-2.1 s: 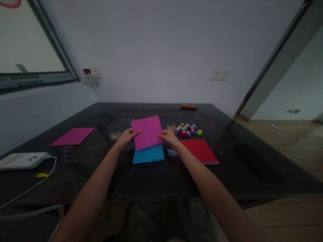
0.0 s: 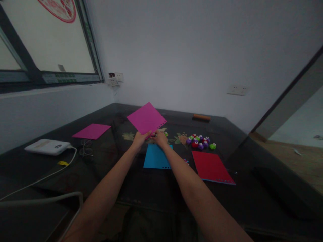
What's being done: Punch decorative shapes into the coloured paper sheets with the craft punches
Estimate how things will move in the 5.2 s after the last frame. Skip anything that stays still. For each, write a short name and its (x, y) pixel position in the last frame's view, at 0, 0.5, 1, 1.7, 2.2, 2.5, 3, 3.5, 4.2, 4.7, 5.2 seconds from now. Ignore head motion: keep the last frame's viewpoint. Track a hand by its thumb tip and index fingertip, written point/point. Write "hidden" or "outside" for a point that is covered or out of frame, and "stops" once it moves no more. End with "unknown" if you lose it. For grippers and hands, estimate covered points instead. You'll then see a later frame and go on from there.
magenta paper sheet: (147, 119) (149, 119) (157, 124) (168, 128) (174, 131) (173, 131) (175, 130) (175, 130) (177, 131) (178, 132) (180, 134)
purple craft punch: (154, 135) (158, 134) (172, 136) (192, 146) (189, 150) (191, 150) (190, 149) (190, 149) (190, 149) (190, 150) (190, 152)
left hand: (152, 131)/(152, 132) (154, 132)/(153, 134) (161, 136)/(160, 139) (176, 142)/(174, 142) (179, 145)/(178, 149) (179, 145)/(179, 149) (179, 146)/(179, 149) (180, 146)/(179, 149) (180, 147)/(180, 150) (183, 148)/(181, 150) (182, 150)/(180, 152)
right hand: (152, 138)/(155, 134) (154, 136)/(156, 134) (168, 140)/(170, 135) (191, 147)/(190, 145) (189, 149)/(188, 144) (188, 150)/(188, 147) (188, 151)/(188, 147) (188, 150)/(188, 147) (188, 150)/(189, 147) (187, 152)/(189, 148) (186, 153)/(186, 150)

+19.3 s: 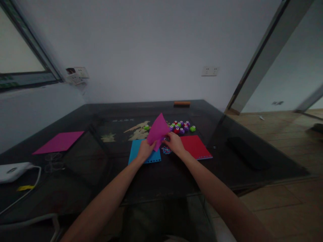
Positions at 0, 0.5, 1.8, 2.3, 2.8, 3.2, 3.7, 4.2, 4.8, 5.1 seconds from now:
magenta paper sheet: (159, 130) (160, 131) (152, 127) (151, 127) (152, 131) (151, 130) (158, 132) (159, 134) (170, 138) (173, 136)
purple craft punch: (165, 139) (164, 139) (166, 135) (170, 130) (186, 117) (200, 122) (198, 125) (194, 125) stops
left hand: (156, 141)/(156, 141) (157, 142)/(157, 142) (153, 137)/(152, 132) (152, 136)/(150, 132) (151, 140)/(150, 137) (151, 139)/(150, 136) (157, 140)/(157, 139) (159, 140)/(158, 139) (165, 146)/(165, 145) (161, 141)/(161, 143)
right hand: (163, 141)/(164, 137) (164, 140)/(164, 137) (167, 137)/(167, 134) (167, 132)/(168, 129) (184, 118)/(185, 116) (199, 123)/(199, 122) (196, 126)/(197, 125) (194, 124)/(194, 125) (182, 136)/(181, 139) (184, 136)/(184, 136)

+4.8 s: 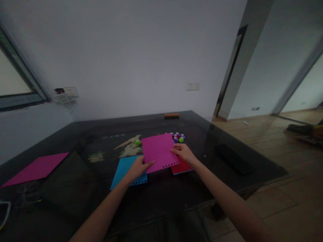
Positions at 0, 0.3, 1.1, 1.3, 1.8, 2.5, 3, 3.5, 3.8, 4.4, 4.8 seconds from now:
magenta paper sheet: (159, 152) (162, 149) (181, 145) (183, 151) (184, 156) (183, 159) stops
left hand: (155, 160)/(155, 159) (151, 155)/(151, 157) (169, 151)/(168, 149) (172, 156)/(172, 156) (172, 160)/(172, 158) (181, 175)/(182, 165) stops
right hand: (170, 149)/(171, 151) (173, 148)/(173, 148) (189, 140)/(189, 139) (191, 142)/(190, 141) (192, 150)/(190, 148) (190, 146)/(189, 144) (178, 147)/(176, 147) (176, 148)/(176, 148) (179, 145)/(178, 145) (184, 144)/(182, 146) (184, 145)/(183, 146)

